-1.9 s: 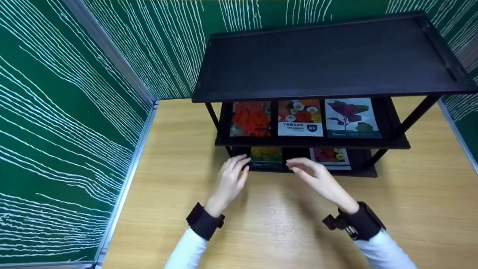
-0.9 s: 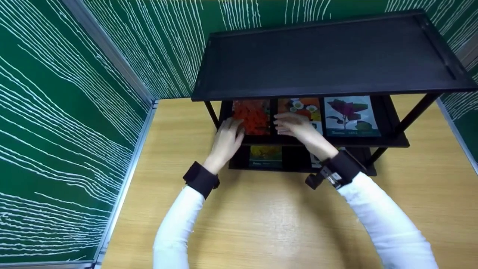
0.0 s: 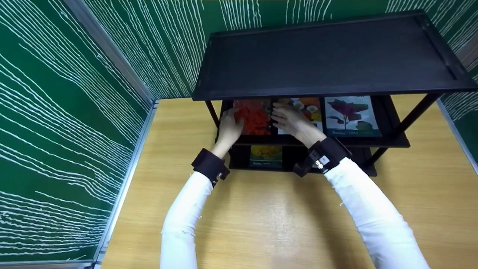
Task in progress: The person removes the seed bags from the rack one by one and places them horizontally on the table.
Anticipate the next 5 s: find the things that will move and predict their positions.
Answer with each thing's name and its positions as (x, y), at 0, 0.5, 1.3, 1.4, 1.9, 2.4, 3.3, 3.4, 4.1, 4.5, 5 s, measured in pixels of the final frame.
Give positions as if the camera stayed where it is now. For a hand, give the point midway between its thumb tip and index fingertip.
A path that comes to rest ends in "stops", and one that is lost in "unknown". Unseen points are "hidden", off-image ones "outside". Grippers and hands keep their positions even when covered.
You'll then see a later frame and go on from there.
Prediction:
red flower seed bag: (252, 111) (255, 111) (265, 120) (266, 121) (266, 130) (265, 144) (260, 166) (260, 169) (258, 178) (259, 183) (259, 186)
left hand: (250, 112) (247, 112) (253, 118) (254, 119) (254, 128) (252, 141) (246, 164) (246, 166) (245, 178) (247, 182) (248, 184)
right hand: (285, 104) (288, 106) (296, 115) (297, 116) (298, 127) (298, 140) (292, 165) (292, 167) (289, 180) (289, 184) (287, 186)

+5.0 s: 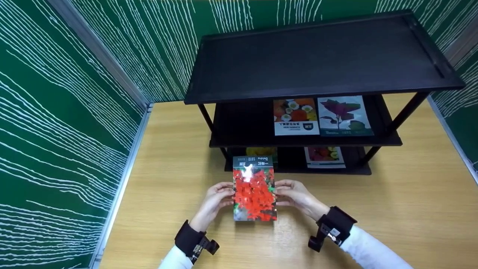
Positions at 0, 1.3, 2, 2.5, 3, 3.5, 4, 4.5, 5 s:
red flower seed bag: (254, 188) (250, 193) (250, 196) stops
left hand: (243, 187) (242, 191) (241, 195) (241, 196) (241, 196) (242, 196) (241, 196) (245, 189) (252, 181)
right hand: (282, 188) (278, 192) (277, 195) (276, 197) (276, 197) (276, 198) (278, 198) (282, 190) (290, 179)

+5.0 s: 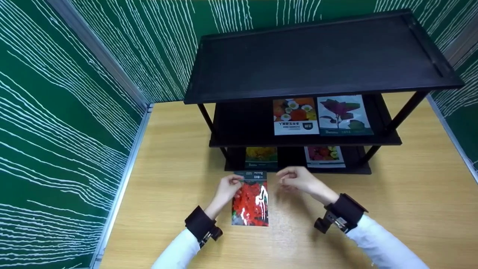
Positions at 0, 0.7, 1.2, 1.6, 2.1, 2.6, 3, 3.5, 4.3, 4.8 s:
left hand: (252, 180) (262, 166) (270, 148) (279, 130) (284, 114) (285, 104) (285, 103) (290, 105) (280, 105) (282, 105)
right hand: (290, 178) (303, 157) (316, 136) (318, 122) (319, 104) (317, 96) (317, 96) (322, 95) (325, 99) (325, 103)

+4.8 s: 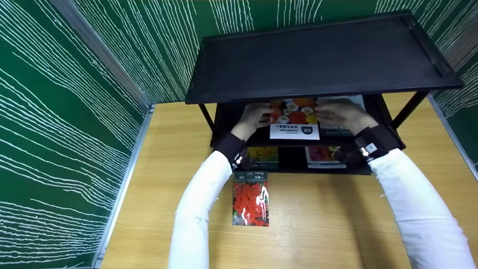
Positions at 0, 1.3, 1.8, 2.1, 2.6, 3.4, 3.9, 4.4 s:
multicolored poppy seed bag: (294, 111) (294, 129) (292, 138) (291, 145) (288, 155) (287, 174) (287, 183) (286, 188)
left hand: (283, 105) (282, 122) (280, 131) (278, 136) (277, 147) (275, 167) (275, 176) (275, 181)
right hand: (326, 103) (326, 120) (324, 127) (325, 133) (320, 145) (319, 165) (318, 174) (316, 180)

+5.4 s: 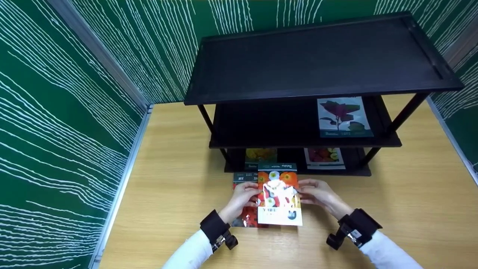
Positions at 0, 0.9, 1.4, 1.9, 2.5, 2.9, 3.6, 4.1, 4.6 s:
multicolored poppy seed bag: (279, 194) (275, 199) stops
left hand: (270, 187) (268, 193) (266, 195) (266, 195) (265, 195) (265, 193) (272, 183) (279, 175) (295, 166)
right hand: (307, 185) (303, 192) (301, 195) (301, 196) (301, 198) (303, 198) (315, 183) (327, 172) (339, 157)

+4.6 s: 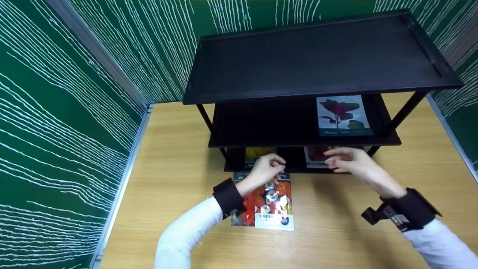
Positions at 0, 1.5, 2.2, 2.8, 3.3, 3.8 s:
purple leaf seed bag: (341, 108) (341, 108) (341, 108) (339, 108) (335, 109) (332, 114)
left hand: (295, 164) (327, 113) (329, 105) (331, 110) (321, 110) (321, 110)
right hand: (338, 156) (366, 105) (368, 101) (370, 102) (370, 109) (363, 110)

